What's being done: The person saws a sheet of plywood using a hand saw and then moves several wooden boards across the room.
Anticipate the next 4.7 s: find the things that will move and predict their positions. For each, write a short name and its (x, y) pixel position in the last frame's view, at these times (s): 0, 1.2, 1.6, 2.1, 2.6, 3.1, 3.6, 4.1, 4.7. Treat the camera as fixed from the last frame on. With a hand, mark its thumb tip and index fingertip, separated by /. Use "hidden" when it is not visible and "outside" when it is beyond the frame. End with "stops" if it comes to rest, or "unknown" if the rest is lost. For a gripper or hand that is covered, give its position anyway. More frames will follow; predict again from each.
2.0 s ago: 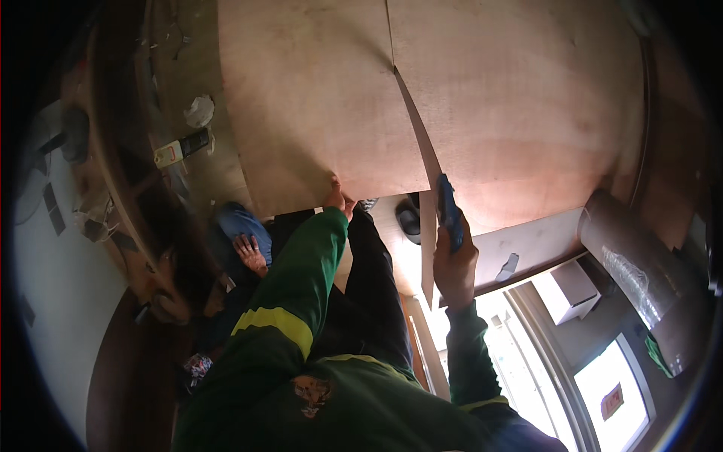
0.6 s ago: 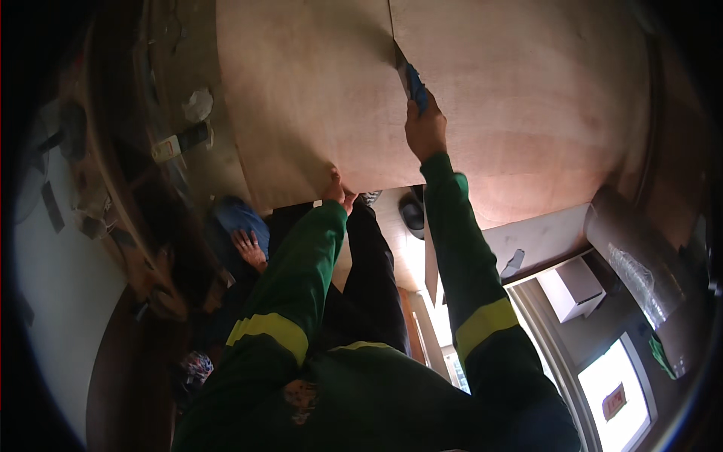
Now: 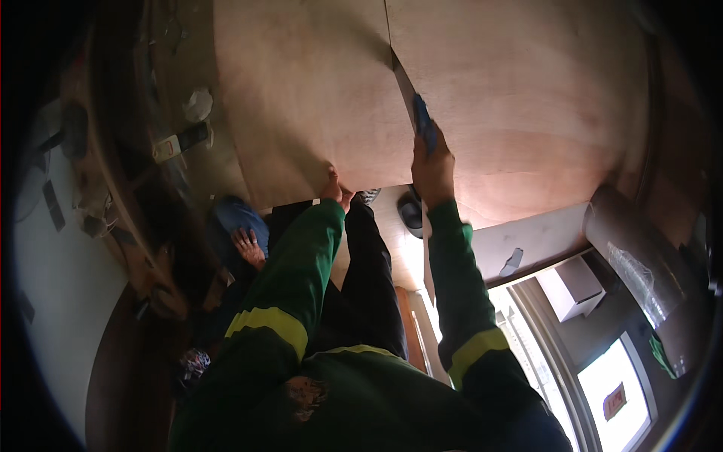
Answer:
hand saw with blue handle: (416, 99) (431, 166) (412, 93) (412, 80) (413, 71) (420, 77) (419, 83) (416, 105) (423, 81)
narrow plywood panel: (310, 94) (314, 95) (314, 91) (320, 92) (322, 91) (326, 91) (324, 92) (314, 96) (328, 90)
right hand: (425, 140)/(435, 122) (431, 205)/(442, 184) (422, 137)/(433, 119) (419, 122)/(429, 106) (420, 109)/(431, 94) (421, 118)/(432, 104) (420, 127)/(430, 110) (421, 149)/(431, 133) (422, 123)/(432, 110)

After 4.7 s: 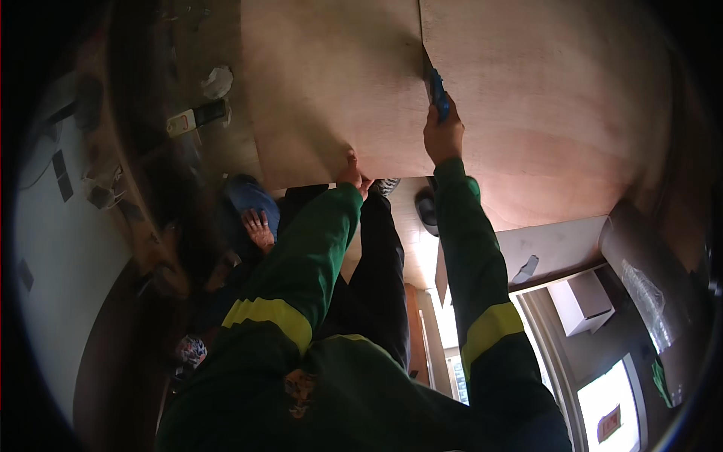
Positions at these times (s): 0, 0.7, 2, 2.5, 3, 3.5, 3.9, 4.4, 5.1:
hand saw with blue handle: (432, 72) (417, 115) (432, 174) (432, 186) (433, 195) (424, 171) (417, 89) (423, 91) (419, 134)
narrow plywood panel: (336, 82) (312, 90) (312, 93) (313, 93) (310, 94) (309, 93) (322, 88) (330, 90) (315, 95)
left hand: (343, 152)/(353, 157) (333, 153)/(342, 162) (340, 163)/(343, 161) (352, 163)/(354, 158) (351, 161)/(351, 159) (350, 159)/(349, 157) (358, 154)/(360, 153) (364, 155)/(364, 154) (352, 158)/(352, 157)
right hand: (430, 115)/(440, 102) (428, 156)/(439, 140) (437, 213)/(449, 191) (435, 229)/(448, 208) (437, 235)/(448, 214) (429, 209)/(441, 190) (422, 132)/(433, 117) (427, 133)/(437, 117) (427, 175)/(437, 157)

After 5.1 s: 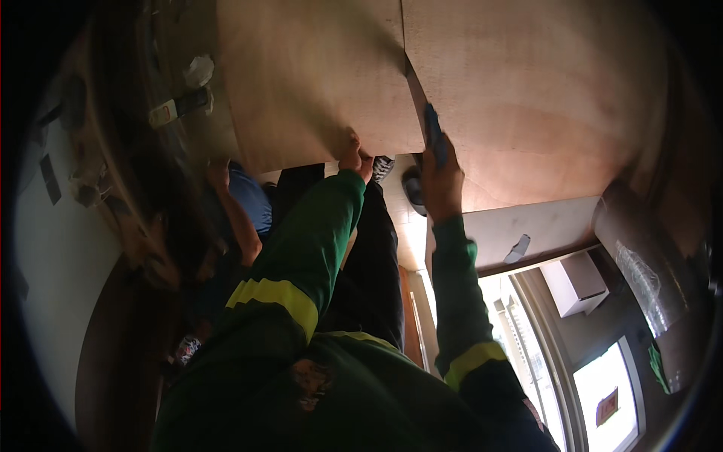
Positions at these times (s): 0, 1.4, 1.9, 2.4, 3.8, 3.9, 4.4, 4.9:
hand saw with blue handle: (425, 107) (429, 124) (444, 174) (447, 199) (424, 107) (438, 173) (430, 139) (426, 114)
right hand: (431, 151)/(443, 133) (439, 175)/(451, 155) (446, 217)/(458, 194) (449, 251)/(463, 227) (433, 159)/(443, 140) (441, 217)/(453, 194) (437, 188)/(448, 167) (433, 165)/(443, 147)

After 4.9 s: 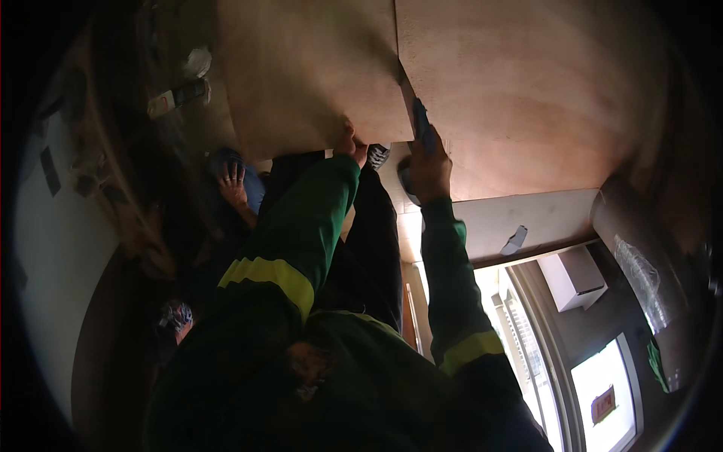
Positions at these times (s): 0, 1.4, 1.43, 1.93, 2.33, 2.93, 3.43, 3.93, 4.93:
hand saw with blue handle: (413, 102) (424, 121) (424, 105) (422, 124) (431, 196) (429, 176) (433, 195) (431, 198) (430, 208)
narrow plywood panel: (312, 59) (324, 64) (327, 62) (321, 65) (312, 62) stops
right hand: (422, 151)/(431, 133) (428, 180)/(438, 163) (425, 159)/(435, 144) (428, 169)/(438, 151) (436, 238)/(447, 216) (432, 212)/(440, 193) (436, 236)/(447, 214) (432, 237)/(444, 213) (433, 251)/(446, 228)

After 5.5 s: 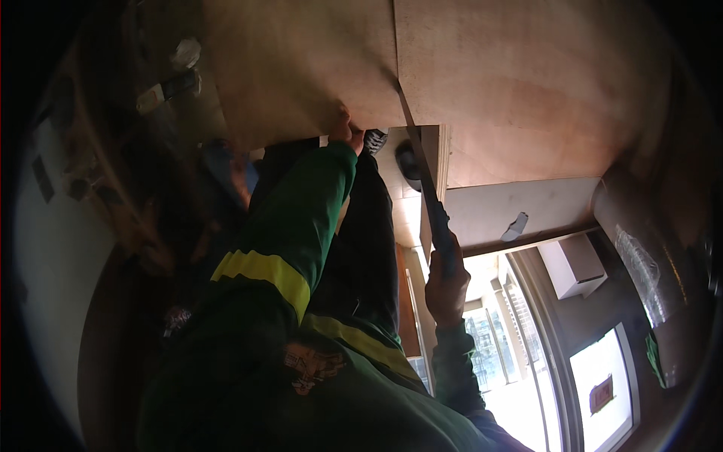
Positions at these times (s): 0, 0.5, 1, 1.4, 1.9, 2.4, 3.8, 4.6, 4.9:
hand saw with blue handle: (432, 198) (434, 204) (433, 206) (415, 114) (412, 111) (424, 168) (435, 210) (411, 132) (424, 182)
right hand: (436, 242)/(447, 219) (436, 249)/(449, 225) (438, 247)/(446, 221) (420, 160)/(430, 141) (416, 151)/(427, 132) (425, 208)/(436, 188) (441, 261)/(451, 236) (417, 183)/(426, 164) (424, 218)/(434, 198)

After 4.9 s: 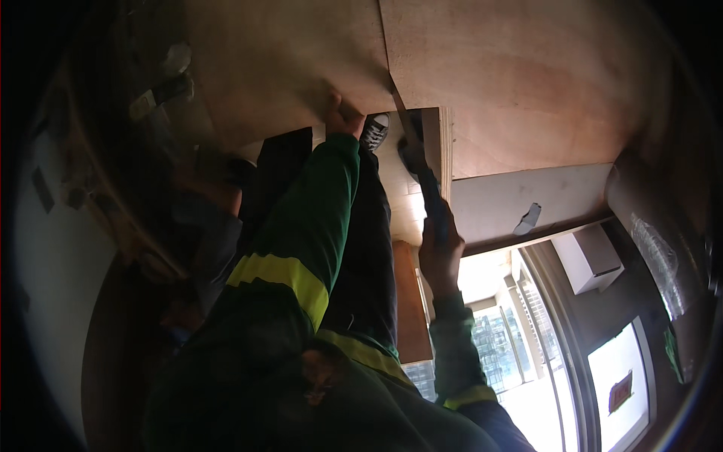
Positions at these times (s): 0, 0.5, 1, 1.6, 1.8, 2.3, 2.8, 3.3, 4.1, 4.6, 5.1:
hand saw with blue handle: (425, 171) (430, 204) (433, 225) (431, 203) (415, 109) (415, 106) (413, 111) (425, 199) (397, 122) (435, 294) (423, 221)
narrow plywood panel: (289, 45) (288, 48) (291, 45) (290, 41) (303, 38) (303, 39) (301, 39) (290, 37) (274, 2) outside outside
left hand: (331, 91)/(341, 85) (331, 90)/(340, 84) (332, 91)/(339, 85) (330, 91)/(339, 86) (336, 88)/(347, 83) (337, 88)/(347, 82) (336, 87)/(346, 81) (328, 89)/(336, 83) (316, 79)/(324, 74) (288, 61)/(297, 56) (275, 74)/(285, 67)
right hand: (427, 211)/(437, 188) (433, 243)/(445, 221) (437, 263)/(449, 240) (432, 240)/(445, 217) (416, 156)/(426, 137) (416, 155)/(425, 136) (416, 162)/(425, 142) (424, 239)/(435, 215) (400, 182)/(413, 159) (433, 331)/(447, 309) (423, 272)/(437, 247)

